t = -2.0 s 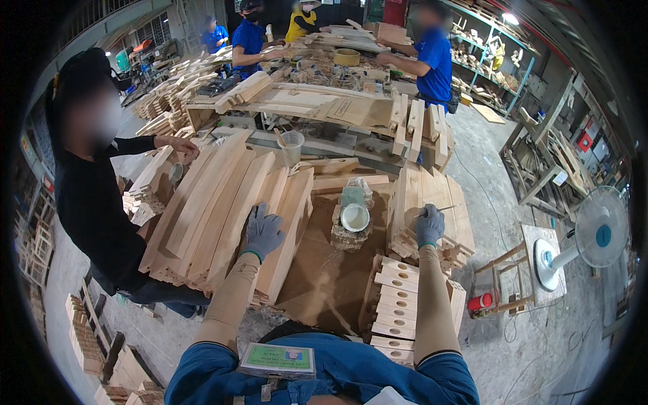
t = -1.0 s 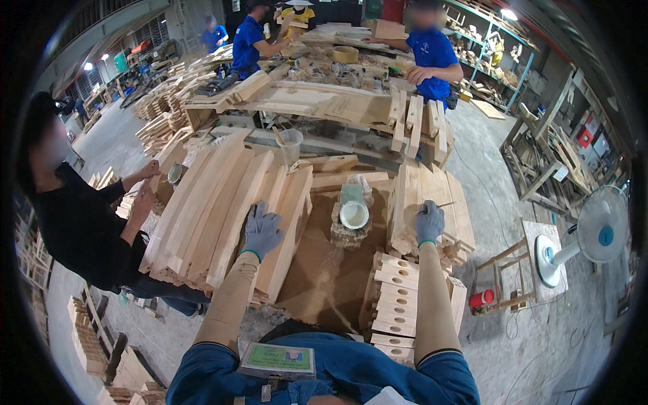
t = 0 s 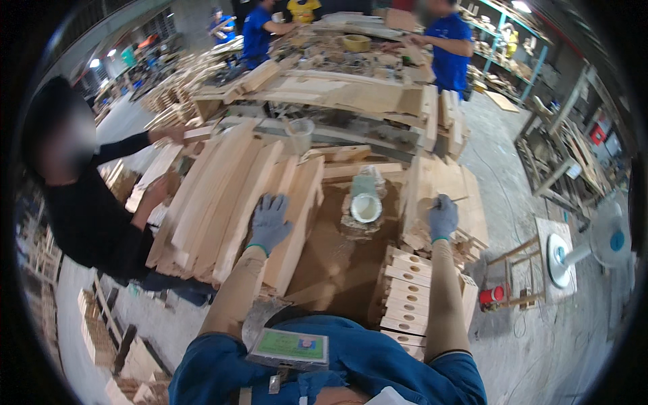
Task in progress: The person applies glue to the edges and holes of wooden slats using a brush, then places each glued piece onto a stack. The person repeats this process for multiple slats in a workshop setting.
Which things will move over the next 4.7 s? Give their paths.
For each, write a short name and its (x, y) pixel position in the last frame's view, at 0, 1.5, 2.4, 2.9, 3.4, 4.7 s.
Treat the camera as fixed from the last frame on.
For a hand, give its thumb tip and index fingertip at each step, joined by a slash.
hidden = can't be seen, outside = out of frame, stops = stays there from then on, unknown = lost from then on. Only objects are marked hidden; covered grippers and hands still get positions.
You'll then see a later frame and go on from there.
thin wooden glue brush: (450, 201) (421, 212) (397, 212) (388, 212) (380, 224) (383, 223)
long curved wooden slat with holes: (211, 182) (234, 217) (292, 232) (302, 253) (302, 256) (315, 259)
left hand: (286, 223)/(282, 200) (243, 234)/(217, 217) (271, 240)/(284, 248) (286, 276)/(291, 273) (290, 278)/(292, 272) (303, 294)/(301, 272)
right hand: (436, 199)/(437, 200) (406, 212)/(410, 204) (389, 210)/(391, 210) (382, 209)/(383, 211) (387, 220)/(385, 221) (385, 227)/(389, 223)

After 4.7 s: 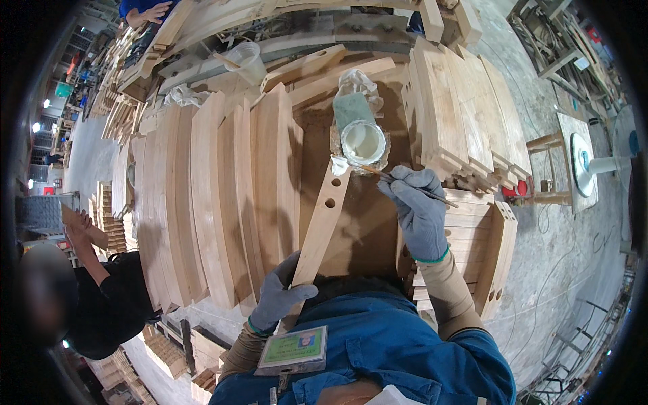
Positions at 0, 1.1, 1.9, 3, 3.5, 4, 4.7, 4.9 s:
thin wooden glue brush: (401, 182) (406, 146) (412, 132) (433, 198) (434, 229) (415, 205) (403, 172) (366, 236)
long curved wooden slat with holes: (317, 238) (320, 242) (320, 246) (311, 240) (309, 241) (311, 241) (285, 213) (326, 184)
left hand: (315, 292)/(305, 255) (319, 290)/(309, 251) (318, 300)/(301, 257) (310, 297)/(299, 252) (309, 296)/(300, 253) (311, 297)/(300, 253) (293, 272)/(289, 235) (325, 242)/(307, 191)
right hand: (404, 187)/(409, 181) (371, 171)/(385, 166) (371, 165)/(400, 156) (413, 200)/(423, 200) (396, 220)/(418, 218) (404, 212)/(421, 210) (398, 204)/(399, 178) (344, 226)/(356, 164)

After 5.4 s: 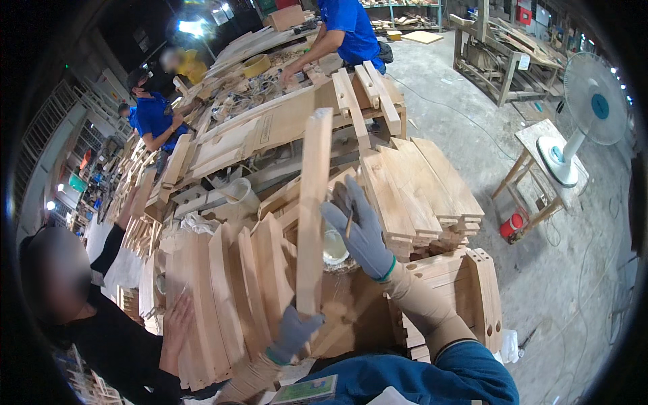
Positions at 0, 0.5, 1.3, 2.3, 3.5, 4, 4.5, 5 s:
thin wooden glue brush: (349, 223) (464, 269) (486, 308) (364, 248) (359, 250) (360, 253) (353, 256) (362, 267)
long curved wooden slat with holes: (313, 208) (300, 136) (297, 144) stops
short wooden slat with holes: (485, 299) (485, 299) (470, 294) (280, 299) (298, 313) (305, 311) stops
left hand: (319, 314)/(314, 300) (304, 164)/(306, 166) (344, 231)/(325, 210) (270, 296)/(287, 289) (297, 315)/(294, 300) (310, 318)/(300, 294) (317, 320)/(303, 292) (316, 323)/(302, 293)
right hand: (331, 209)/(345, 179) (463, 250)/(469, 228) (465, 314)/(489, 292) (362, 250)/(362, 246) (368, 245)/(362, 247) (377, 238)/(366, 244) (364, 251)/(364, 254) (361, 272)/(368, 265)

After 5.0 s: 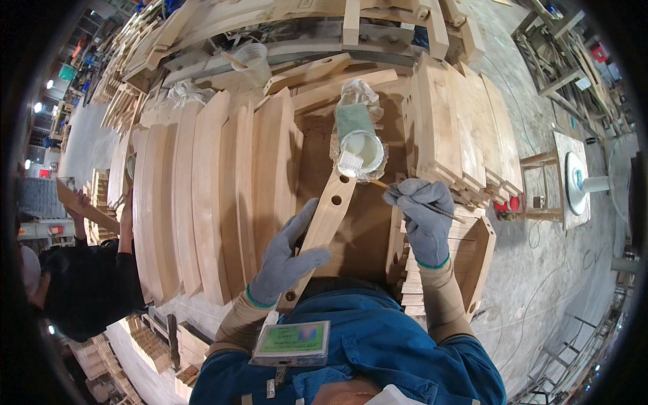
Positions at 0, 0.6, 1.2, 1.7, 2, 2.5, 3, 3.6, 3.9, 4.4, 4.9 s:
thin wooden glue brush: (410, 198) (438, 176) (446, 136) (396, 166) (397, 179) (394, 171) (405, 154) (443, 174) (418, 209) (425, 267) (398, 244)
short wooden slat with holes: (321, 231) (318, 234) (316, 241) (291, 241) (294, 237) (302, 234) (317, 242) (313, 249) (307, 248) (309, 256) (288, 191)
left hand: (327, 255)/(314, 205) (328, 252)/(313, 206) (322, 261)/(309, 214) (297, 252)/(287, 215) (301, 247)/(290, 213) (311, 237)/(300, 204) (324, 258)/(308, 212) (318, 268)/(307, 221) (310, 273)/(305, 223) (316, 287)/(304, 227) (296, 174)/(292, 142)
right hand: (405, 204)/(419, 200) (418, 173)/(423, 173) (402, 149)/(412, 153) (382, 165)/(384, 163) (378, 175)/(381, 170) (408, 167)/(404, 169) (383, 167)/(388, 165) (407, 185)/(415, 181) (417, 211)/(434, 219) (383, 249)/(405, 255) (376, 235)/(388, 193)

